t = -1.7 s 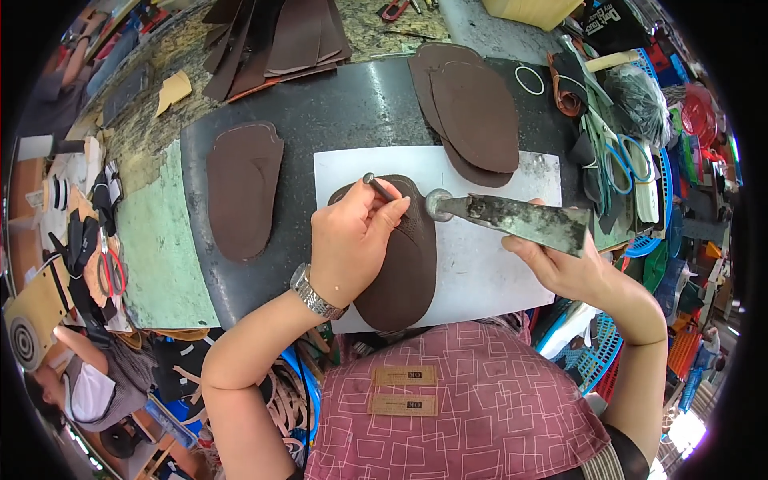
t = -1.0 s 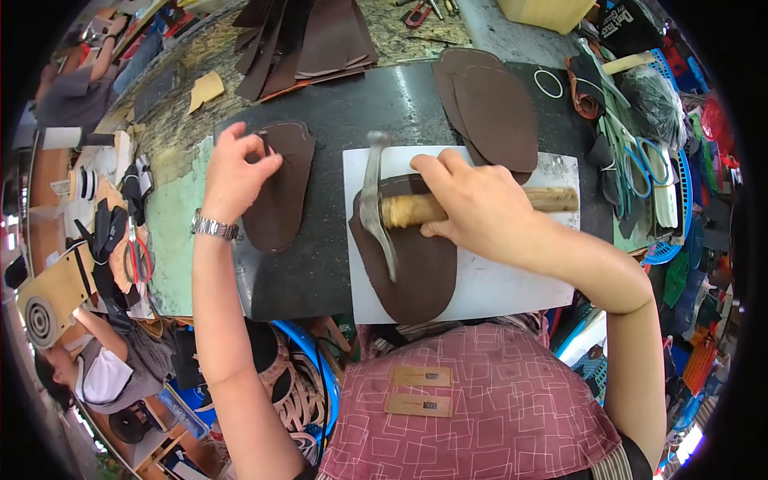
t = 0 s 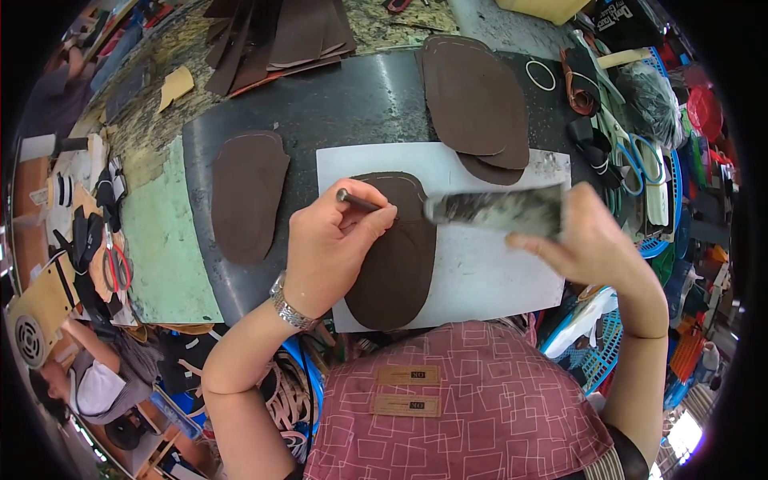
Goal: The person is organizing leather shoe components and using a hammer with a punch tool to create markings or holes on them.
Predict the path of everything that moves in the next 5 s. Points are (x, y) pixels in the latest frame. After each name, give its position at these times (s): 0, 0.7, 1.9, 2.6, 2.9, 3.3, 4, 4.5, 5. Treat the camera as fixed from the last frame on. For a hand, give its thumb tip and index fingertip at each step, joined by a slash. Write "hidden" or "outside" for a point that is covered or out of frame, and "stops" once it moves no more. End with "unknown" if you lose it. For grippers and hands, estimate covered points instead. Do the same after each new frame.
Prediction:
cobbler's hammer with wooden handle: (504, 212) (540, 199) (383, 207) (533, 201) (520, 244) (548, 265) (575, 294) (610, 181) (642, 193)
dark pointed metal punch: (362, 203) (388, 202) (243, 192) (361, 207) (387, 197) (402, 205) (426, 219) (383, 201) (450, 39)
brown leather shoe upper: (386, 252) (386, 252) (398, 249) (457, 98) stops
brown leather shoe upper: (248, 196) (248, 196) (265, 216) (403, 253) (403, 253) (403, 253) (403, 253) (402, 255) (458, 112)
left hand: (386, 207)/(380, 201) (393, 209)/(387, 203) (252, 195)/(236, 195) (388, 218)/(386, 208) (407, 205)/(401, 203) (440, 232)/(433, 225) (437, 223)/(432, 216) (386, 219)/(377, 208) (456, 44)/(449, 48)
right hand: (524, 238)/(524, 211) (529, 240)/(524, 220) (426, 200)/(432, 172) (541, 242)/(545, 222) (529, 266)/(523, 252) (536, 284)/(527, 268) (557, 297)/(559, 283) (610, 192)/(620, 177) (560, 149)/(573, 120)

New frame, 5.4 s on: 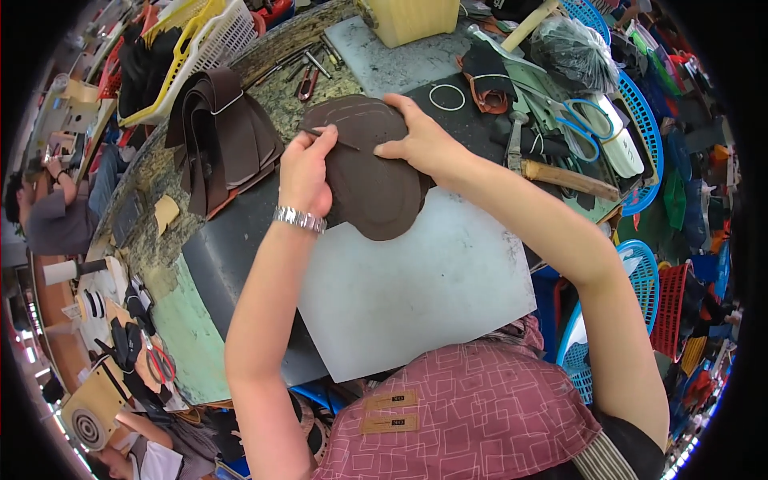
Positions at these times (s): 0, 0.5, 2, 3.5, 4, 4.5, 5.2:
cobbler's hammer with wooden handle: (536, 169) (536, 169) (536, 169) (422, 230) (482, 252) (431, 240) (462, 227)
dark pointed metal punch: (332, 138) (235, 251) hidden (276, 156) stops
steel punch with brownish shaft: hidden hidden hidden (325, 250) (338, 253) (337, 246) (348, 246)
brown leather shoe upper: (370, 166) (353, 142) (409, 287) (413, 281) stops
stack of brown leather shoe uppers: (374, 170) (337, 161) (336, 172) stops
left hand: (334, 129)/(334, 129) (235, 241)/(239, 235) (304, 91)/(295, 86) (343, 251)/(338, 250) (351, 259)/(342, 254) (352, 248)/(348, 247) (364, 251)/(355, 252)
right hand: (377, 148)/(384, 102) (384, 146)/(345, 117) (459, 307)/(435, 301) (460, 253)/(453, 225) (488, 253)/(477, 241) (462, 263)/(465, 239) (481, 255)/(464, 243)

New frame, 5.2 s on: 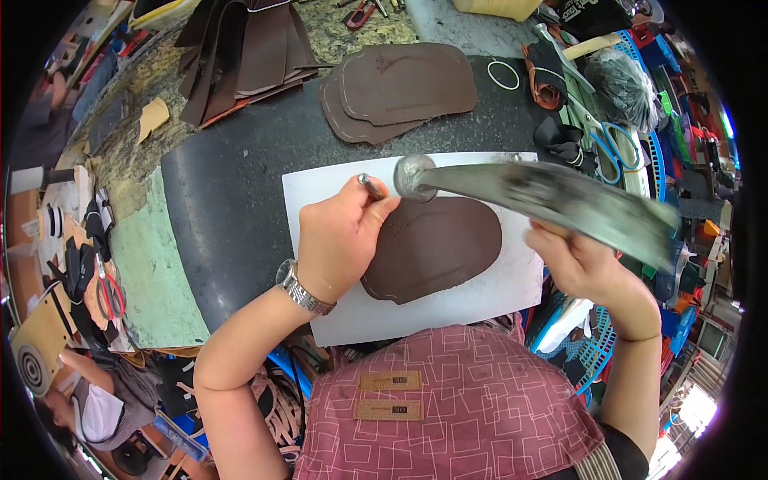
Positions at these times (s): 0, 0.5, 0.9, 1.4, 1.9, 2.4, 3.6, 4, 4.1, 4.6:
cobbler's hammer with wooden handle: (534, 198) (517, 183) (523, 183) (527, 180) (528, 205) (499, 210) (488, 194) (513, 167) (505, 169) (515, 161)
steel punch with brownish shaft: (372, 188) (373, 182) (375, 178) (380, 177) (405, 208) (344, 180) (349, 177) (364, 171) (356, 169) (366, 168)
left hand: (391, 199)/(378, 197) (393, 192)/(383, 193) (400, 192)/(389, 189) (404, 187)/(393, 187) (417, 202)/(405, 198) (364, 178)/(363, 180) (365, 179)/(364, 177) (382, 185)/(373, 182) (378, 175)/(369, 179) (386, 180)/(374, 183)
right hand: (525, 235)/(509, 218) (523, 227)/(511, 213) (523, 223)/(516, 199) (526, 220)/(517, 201) (535, 239)/(525, 211) (509, 241)/(516, 224) (496, 227)/(499, 206) (511, 213)/(495, 185) (504, 210)/(492, 188) (511, 211)/(502, 184)

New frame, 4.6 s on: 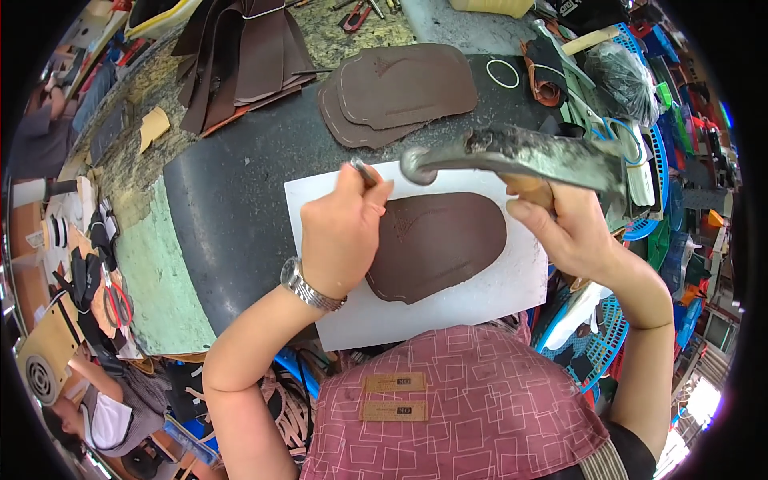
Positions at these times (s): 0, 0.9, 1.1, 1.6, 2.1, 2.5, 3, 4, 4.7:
cobbler's hammer with wooden handle: (516, 163) (531, 198) (528, 172) (527, 188) (510, 192) (539, 202) (548, 198) (510, 281) (521, 332)
steel punch with brownish shaft: (367, 174) (372, 171) (374, 170) (383, 172) (383, 166) hidden hidden (385, 278) (392, 267)
left hand: (388, 185)/(376, 188) (411, 197)/(394, 191) (394, 174)/(384, 180) (402, 180)/(390, 182) (402, 170)/(393, 174) (422, 192)/(409, 190) (426, 186)/(409, 184) (402, 279)/(400, 272) (418, 296)/(408, 290)
right hand: (513, 214)/(503, 186) (522, 227)/(515, 194) (527, 212)/(520, 196) (524, 229)/(516, 199) (515, 231)/(514, 208) (536, 231)/(537, 224) (533, 231)/(529, 196) (526, 304)/(519, 288) (520, 336)/(517, 322)

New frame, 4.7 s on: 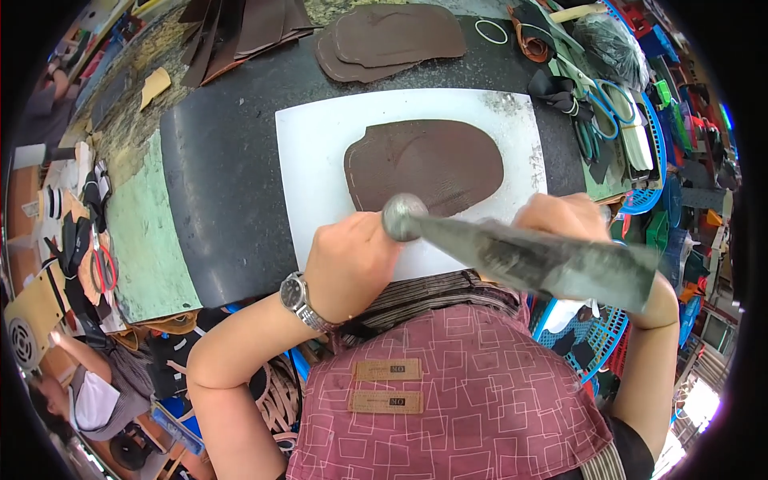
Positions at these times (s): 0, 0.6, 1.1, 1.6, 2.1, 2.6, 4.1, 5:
cobbler's hammer with wooden handle: (522, 256) (525, 189) (537, 186) (540, 186) (542, 180) (547, 184) (524, 213) (530, 202)
steel punch with brownish shaft: (377, 196) (383, 190) (390, 190) (393, 183) (402, 180) (407, 175) (386, 193) (396, 193)
left hand: (406, 231)/(395, 223) (401, 202)/(390, 201) (412, 205)/(399, 201) (420, 202)/(408, 197) (423, 196)/(405, 193) (425, 189)/(409, 189) (403, 210)/(392, 206) (416, 207)/(398, 204)
right hand: (522, 259)/(516, 246) (517, 226)/(515, 208) (530, 227)/(518, 201) (533, 226)/(522, 201) (534, 219)/(524, 194) (540, 219)/(532, 192) (523, 241)/(515, 228) (523, 238)/(515, 219)

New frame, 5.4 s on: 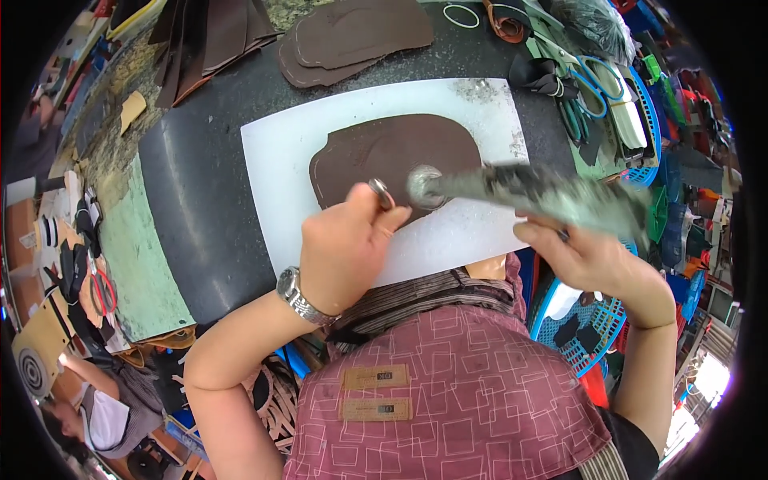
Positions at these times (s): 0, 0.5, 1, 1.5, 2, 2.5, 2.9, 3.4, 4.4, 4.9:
cobbler's hammer with wooden handle: (530, 196) (538, 184) (517, 180) (468, 57) (472, 172) (461, 189) (482, 215) (489, 220) (441, 278) (462, 243)
steel punch with brownish shaft: (383, 196) (388, 186) (374, 156) (312, 41) (273, 192) (294, 201) (334, 264) (280, 221) (299, 204) (303, 198)
brown leather shoe upper: (362, 32) (362, 32) (362, 32) (352, 25) (362, 162) stops
brown leather shoe upper: (395, 170) (395, 170) (395, 170) (441, 95) (485, 48) stops
left hand: (398, 209)/(378, 207) (407, 202)/(390, 202) (399, 168)/(386, 174) (297, 54)/(291, 49) (288, 202)/(283, 193) (313, 200)/(314, 197) (336, 247)/(327, 238) (309, 237)/(308, 221) (312, 208)/(310, 204) (321, 201)/(313, 200)
right hand: (522, 238)/(509, 215) (527, 226)/(516, 203) (517, 213)/(514, 185) (479, 87)/(487, 70) (485, 204)/(490, 187) (471, 226)/(474, 209) (496, 240)/(482, 212) (506, 239)/(485, 214) (455, 291)/(445, 251) (464, 267)/(453, 235)

